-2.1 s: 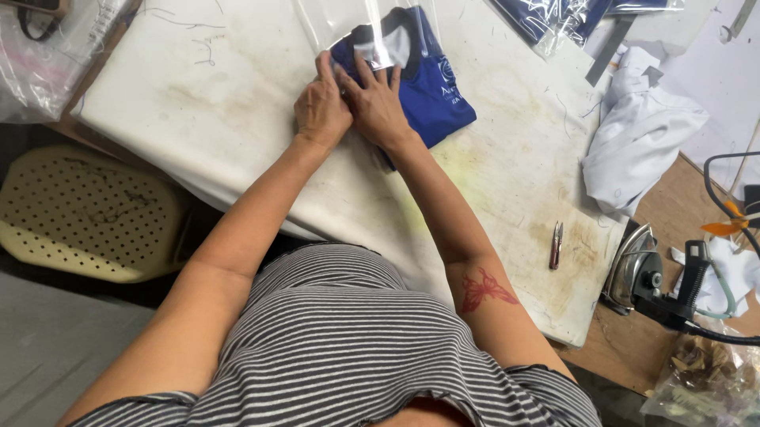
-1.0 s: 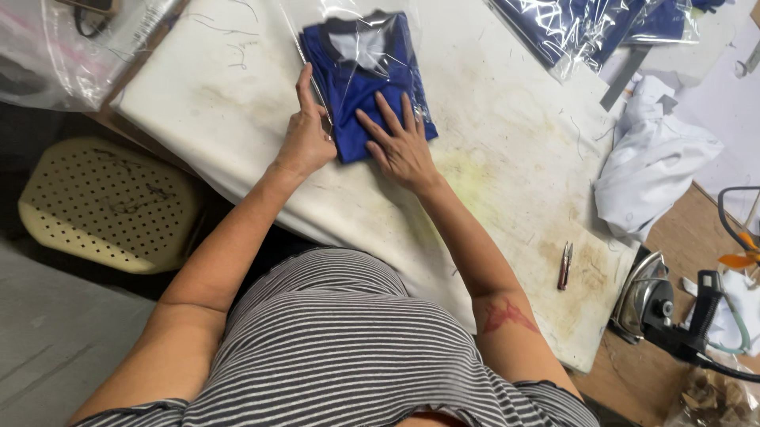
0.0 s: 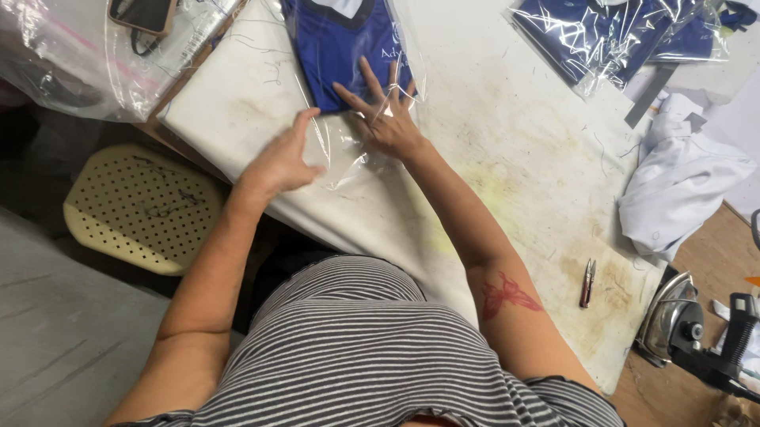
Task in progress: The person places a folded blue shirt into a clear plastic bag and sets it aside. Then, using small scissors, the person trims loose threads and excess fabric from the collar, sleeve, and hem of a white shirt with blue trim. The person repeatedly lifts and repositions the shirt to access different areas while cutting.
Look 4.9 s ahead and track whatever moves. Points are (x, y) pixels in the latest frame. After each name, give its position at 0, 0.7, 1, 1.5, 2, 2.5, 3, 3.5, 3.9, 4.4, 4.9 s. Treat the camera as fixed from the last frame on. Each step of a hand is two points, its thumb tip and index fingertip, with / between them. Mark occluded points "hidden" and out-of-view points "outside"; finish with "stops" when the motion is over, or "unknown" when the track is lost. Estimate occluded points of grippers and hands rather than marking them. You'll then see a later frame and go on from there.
folded blue shirt: (347, 45) (364, 72) (362, 82) (443, 142) (434, 138) (430, 140) (434, 134) (426, 173) (422, 190) (420, 186) (429, 191)
clear plastic bag: (353, 71) (364, 94) (366, 112) (433, 161) (435, 157) (428, 155) (426, 153) (415, 193) (412, 208) (420, 189) (431, 193)
thin adhesive backing strip: hidden hidden hidden (411, 211) (435, 214) outside hidden hidden hidden hidden hidden
left hand: (321, 169)/(310, 107) (353, 44)/(347, 16) (370, 99)/(382, 62) (416, 152)/(437, 128) (402, 172)/(426, 146) (344, 144)/(389, 129) (351, 150)/(365, 155) (303, 215)/(345, 204) (336, 209)/(351, 206) (356, 165)/(362, 172) (367, 158)/(365, 171)
right hand: (352, 117)/(337, 88) (346, 160)/(334, 132) (437, 176)/(440, 176) (482, 195)/(489, 190) (398, 219)/(394, 213) outside (468, 200)/(465, 188) (437, 261)/(436, 243) (437, 276)/(432, 252) (466, 234)/(453, 231) (495, 218)/(475, 220)

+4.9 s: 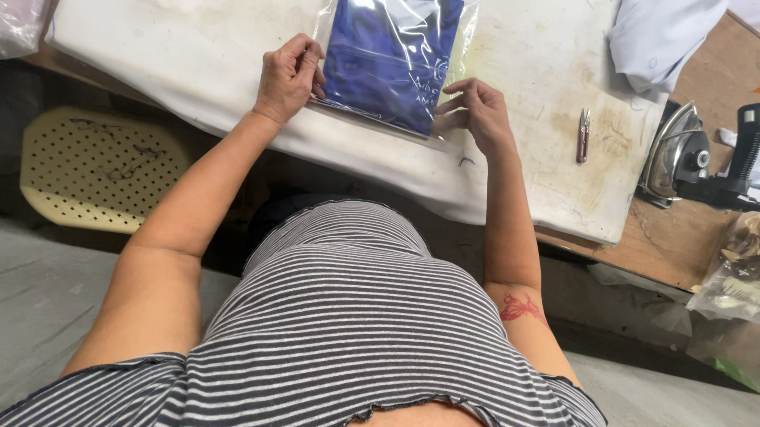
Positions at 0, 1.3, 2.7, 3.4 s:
folded blue shirt: (389, 59) (393, 78) outside outside
clear plastic bag: (392, 62) (398, 79) outside outside
left hand: (319, 44)/(323, 62) (308, 89)/(288, 60) (290, 123)/(280, 101) (312, 140)/(292, 106)
right hand: (469, 82)/(449, 92) (386, 94)/(397, 58) outside outside

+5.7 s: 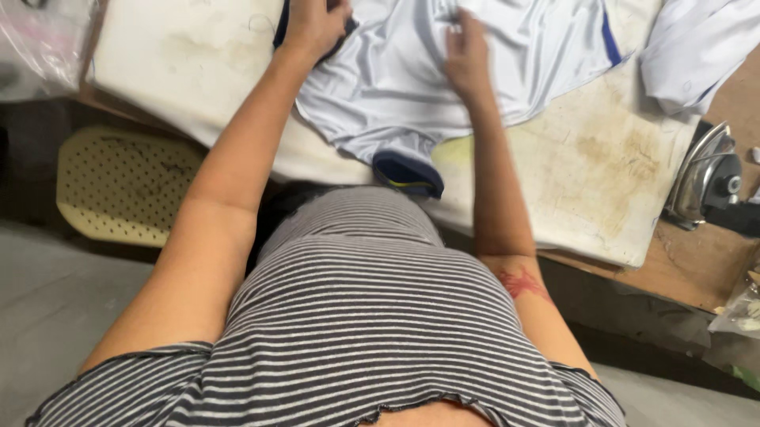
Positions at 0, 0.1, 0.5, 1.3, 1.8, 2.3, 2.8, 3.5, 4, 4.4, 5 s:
white shirt with blue trim: hidden (461, 37) (463, 42) (461, 63) (460, 69) (460, 66) (446, 57) (467, 67) (460, 63) stops
small thread scissors: (452, 21) outside (416, 17) (410, 9) (383, 32) (367, 18) (479, 20) (428, 36) (375, 42) (365, 42) (455, 33)
right hand: (452, 21)/(456, 0) (402, 6)/outside outside (405, 12)/(406, 18) (381, 35)/(391, 30) (369, 27)/(380, 24) (462, 33)/(493, 12) (415, 48)/(423, 36) (372, 46)/(376, 60) (366, 47)/(371, 60) (440, 26)/(453, 29)

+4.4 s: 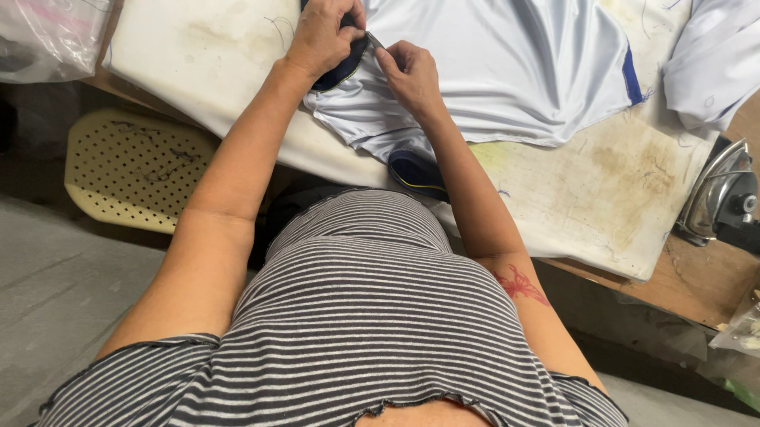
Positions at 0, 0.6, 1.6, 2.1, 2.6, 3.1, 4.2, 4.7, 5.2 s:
white shirt with blue trim: (473, 69) (475, 66) (481, 79) (502, 71) (517, 74) (516, 85) (525, 78) stops
small thread scissors: (378, 45) (468, 38) hidden hidden (457, 30) (448, 83) (448, 71) (458, 54) (451, 42)
left hand: (361, 32)/(356, 24) (343, 43)/(343, 31) (315, 83)/(323, 76) unknown
right hand: (379, 51)/(383, 63) (453, 31)/(465, 33) (470, 156)/(457, 138) (576, 110)/(582, 103) (441, 31)/(446, 28) (430, 83)/(430, 90) (442, 77)/(455, 79) (431, 65)/(451, 53) (430, 57)/(430, 52)

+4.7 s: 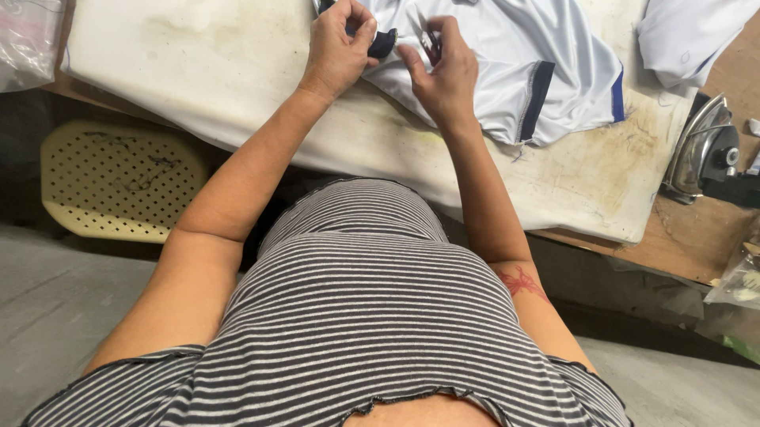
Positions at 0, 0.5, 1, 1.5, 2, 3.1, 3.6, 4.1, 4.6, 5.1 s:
white shirt with blue trim: (493, 57) (494, 53) (496, 60) (511, 52) (508, 50) (446, 81) (443, 56) (444, 61) (449, 65) (445, 78)
small thread scissors: (427, 36) (420, 24) (430, 23) (431, 50) (415, 50) (474, 124) (460, 83) (446, 96) (412, 97) (500, 118)
left hand: (374, 20)/(370, 25) (320, 8)/outside (395, 54)/(391, 41) (394, 59)/(408, 40) (393, 64)/(408, 39) (436, 113)/(449, 93) (420, 112)/(407, 106) (401, 107)/(416, 87) (402, 106)/(418, 82) (290, 121)/(296, 104)
right hand: (402, 49)/(421, 35) (401, 41)/(400, 37) (410, 31)/(412, 33) (434, 46)/(439, 66) (422, 47)/(432, 66) (453, 130)/(457, 132) (456, 96)/(453, 98) (453, 89)/(438, 102) (421, 95)/(413, 119) (492, 112)/(496, 116)

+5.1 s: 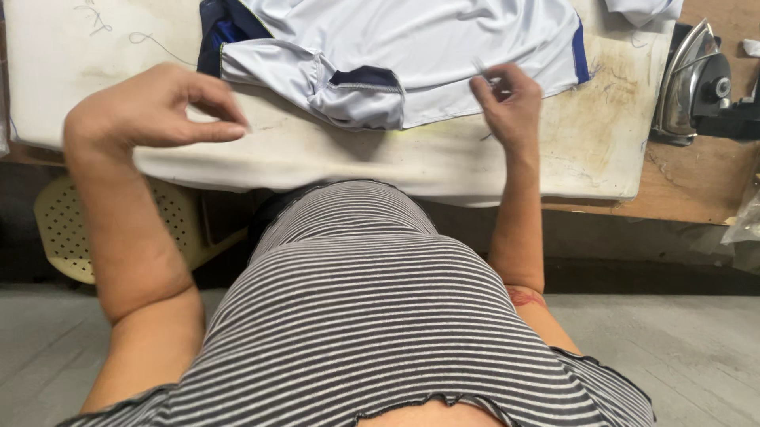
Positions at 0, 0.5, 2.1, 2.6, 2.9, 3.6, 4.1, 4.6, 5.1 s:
white shirt with blue trim: (422, 47) (421, 66) hidden (384, 44) (381, 37) stops
small thread scissors: (489, 81) (580, 91) (475, 57) (253, 132) (249, 128) (249, 122) (254, 118) (248, 126) (248, 132)
left hand: (256, 124)/(260, 104) (265, 113)/(275, 113) unknown
right hand: (479, 75)/(485, 78) (571, 97)/(579, 99) (464, 58)/(477, 60) (259, 139)/(265, 124) (258, 133)/(262, 120) (257, 129)/(263, 117) (261, 126)/(264, 111) (257, 134)/(262, 119) (257, 135)/(257, 122)

